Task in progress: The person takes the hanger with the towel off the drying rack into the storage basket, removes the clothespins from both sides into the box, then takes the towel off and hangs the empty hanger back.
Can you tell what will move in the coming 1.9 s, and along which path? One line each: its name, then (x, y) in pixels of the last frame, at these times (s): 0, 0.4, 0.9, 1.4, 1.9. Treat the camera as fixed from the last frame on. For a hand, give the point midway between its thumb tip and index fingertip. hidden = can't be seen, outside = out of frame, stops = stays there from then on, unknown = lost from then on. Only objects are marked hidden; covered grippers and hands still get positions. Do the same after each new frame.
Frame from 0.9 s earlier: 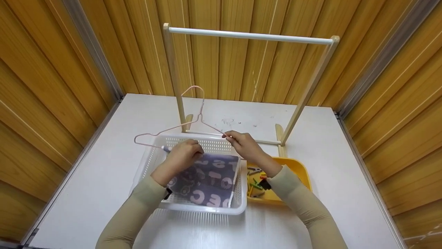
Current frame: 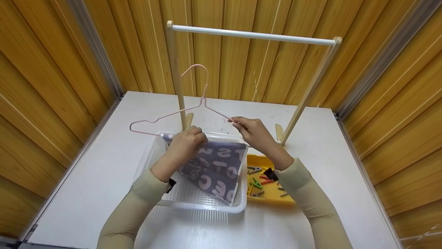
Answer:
purple letter-print towel: (213, 167) (214, 161) (211, 158) (209, 150) (206, 141)
left hand: (209, 144) (208, 139) (206, 130) (198, 117) (195, 104)

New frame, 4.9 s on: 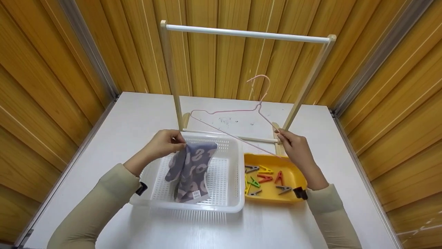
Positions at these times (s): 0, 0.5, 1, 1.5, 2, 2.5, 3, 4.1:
pink wire hanger: (258, 109) (259, 111) (262, 111) (276, 99) (299, 66) (308, 55) (308, 59) (304, 71)
purple letter-print towel: (191, 169) (189, 178) (190, 180) (188, 175) stops
left hand: (187, 148) (198, 168) (197, 182) (199, 152) (192, 150) (189, 150) (188, 152) (186, 153)
right hand: (281, 135) (282, 136) (286, 136) (302, 128) (324, 101) (332, 90) (332, 91) (326, 102)

